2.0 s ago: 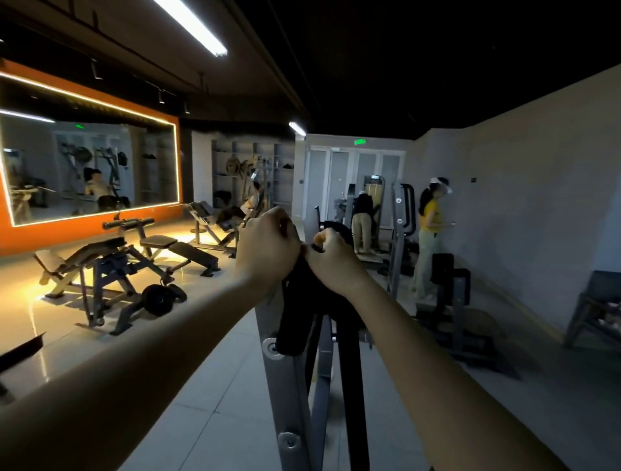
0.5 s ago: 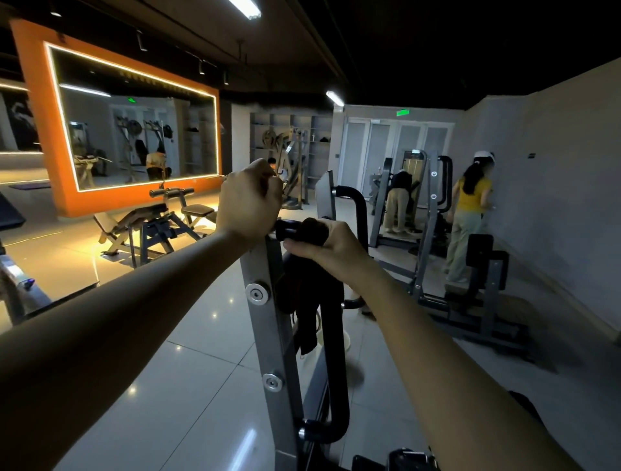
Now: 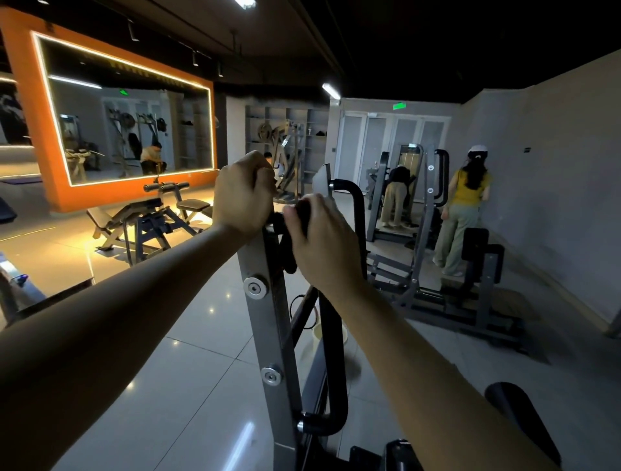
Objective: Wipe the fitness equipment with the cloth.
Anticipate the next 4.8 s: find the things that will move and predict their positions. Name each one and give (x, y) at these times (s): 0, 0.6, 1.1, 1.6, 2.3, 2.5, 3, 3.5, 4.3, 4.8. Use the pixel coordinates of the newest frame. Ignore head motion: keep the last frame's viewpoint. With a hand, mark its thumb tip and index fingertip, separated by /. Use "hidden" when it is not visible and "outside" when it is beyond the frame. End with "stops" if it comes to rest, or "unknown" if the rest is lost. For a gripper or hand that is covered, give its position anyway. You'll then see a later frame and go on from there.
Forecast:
dark red cloth: (295, 233) (323, 251) (320, 267) (333, 289) (320, 271) (320, 310) (323, 282) (329, 354) (329, 348) (328, 346)
left hand: (264, 165)/(274, 177) (260, 166)/(274, 177) (261, 166)/(273, 177) (260, 169)/(273, 178) (260, 166)/(273, 175) (260, 167)/(273, 177) (261, 169)/(272, 177) (327, 217)/(315, 222) stops
right hand: (289, 206)/(302, 208) (352, 191)/(342, 211) (308, 241)/(311, 259) (342, 255)/(331, 266) (305, 276)/(323, 254) (309, 307)/(326, 285) (305, 284)/(328, 275) (317, 349)/(329, 343) (326, 355)/(319, 341) (312, 313)/(324, 303)

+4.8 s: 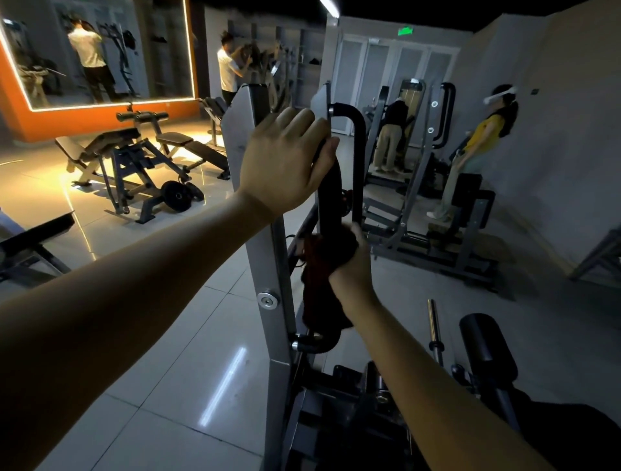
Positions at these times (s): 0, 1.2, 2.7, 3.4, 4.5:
dark red cloth: (326, 272) (332, 318) (325, 334) (311, 370) (304, 338)
left hand: (330, 133)/(316, 139) (335, 301)/(336, 289) (316, 374)/(305, 353) (282, 344)/(284, 344) (298, 392)/(310, 367)
right hand: (311, 240)/(324, 230) (312, 314)/(314, 309) (347, 306)/(350, 335) (330, 355)/(323, 358) (321, 359)/(309, 348)

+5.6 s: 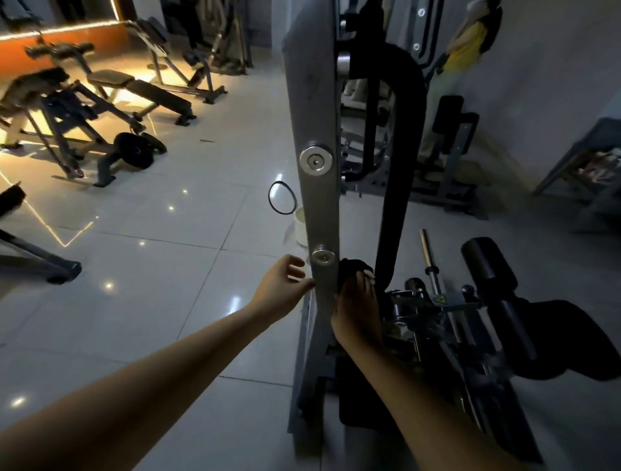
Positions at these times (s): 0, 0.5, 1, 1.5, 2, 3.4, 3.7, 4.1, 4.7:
dark red cloth: (354, 274) (318, 254) (234, 155) (272, 74) (317, 102) (328, 99) stops
left hand: (317, 278)/(305, 265) (309, 253)/(315, 252) (210, 156)/(221, 151) (256, 67)/(261, 73) (285, 93)/(293, 95) outside stops
right hand: (336, 299)/(346, 276) (319, 237)/(321, 231) (247, 123)/(257, 126) (278, 52)/(316, 34) (320, 83)/(335, 79) (345, 56)/(347, 67) (327, 66)/(338, 77) (363, 36)/(346, 61) (326, 94)/(337, 83)

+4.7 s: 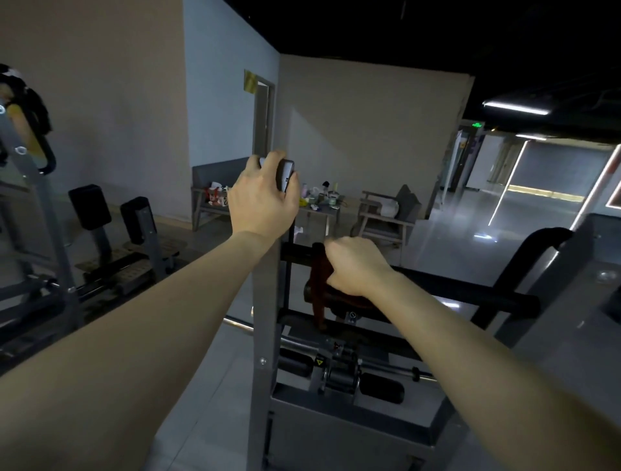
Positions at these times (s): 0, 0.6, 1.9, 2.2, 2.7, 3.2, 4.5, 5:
dark red cloth: (324, 284) (346, 269) (460, 283) (411, 288) (418, 284) (462, 292) hidden (421, 318)
right hand: (328, 275)/(331, 257) (340, 228)/(351, 245) (444, 256)/(458, 276) (333, 274)/(355, 253) (427, 310)/(431, 260) (444, 293)/(470, 287) unknown

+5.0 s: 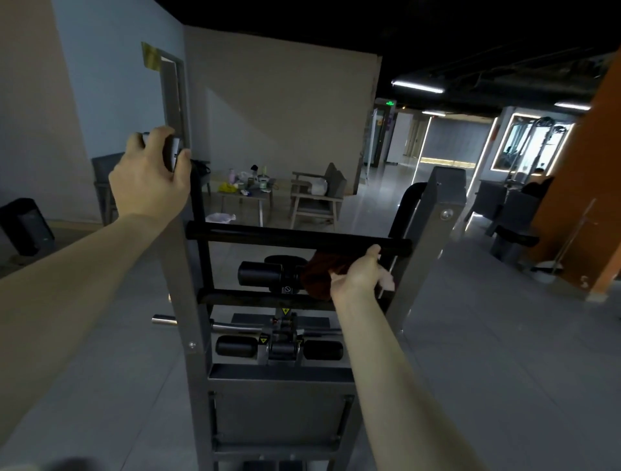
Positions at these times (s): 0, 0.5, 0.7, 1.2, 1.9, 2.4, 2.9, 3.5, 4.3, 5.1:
dark red cloth: (326, 273) (335, 251) (256, 255) (322, 274) (398, 242) (418, 257) (387, 264) (253, 253) (220, 297) (210, 314)
right hand: (375, 244)/(364, 252) (361, 238)/(357, 254) (275, 234)/(280, 250) (339, 258)/(331, 254) (378, 241)/(395, 230) (372, 226)/(374, 232) (411, 241)/(412, 246) (275, 235)/(272, 247) (228, 272)/(227, 273) (213, 311)/(217, 298)

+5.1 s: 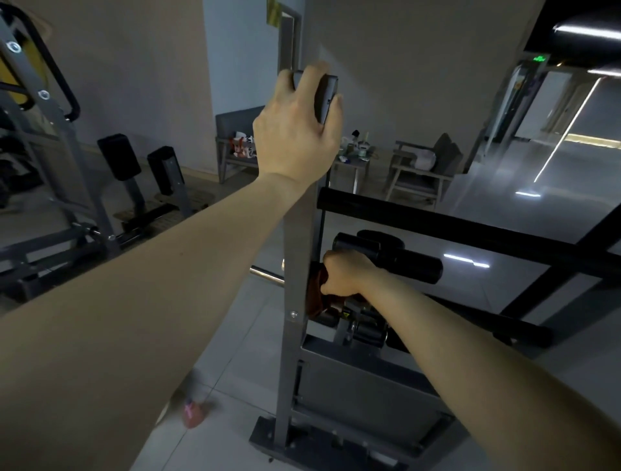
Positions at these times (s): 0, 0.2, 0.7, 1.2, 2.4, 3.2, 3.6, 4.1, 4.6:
dark red cloth: (318, 291) (322, 297) (323, 294) (375, 300) (387, 316) (407, 319) (420, 311) (450, 331) (463, 341)
left hand: (333, 94)/(322, 76) (333, 95)/(321, 77) (333, 94)/(323, 75) (334, 96)/(322, 77) (353, 296)/(348, 277) (343, 294)/(344, 282) (385, 295)/(382, 262) (450, 323)/(442, 312) (476, 346)/(475, 320)
right hand: (322, 289)/(328, 276) (308, 288)/(320, 292) (323, 288)/(332, 279) (376, 298)/(385, 281) (377, 310)/(381, 301) (399, 310)/(409, 311) (430, 300)/(427, 294) (548, 342)/(543, 357) (605, 290)/outside

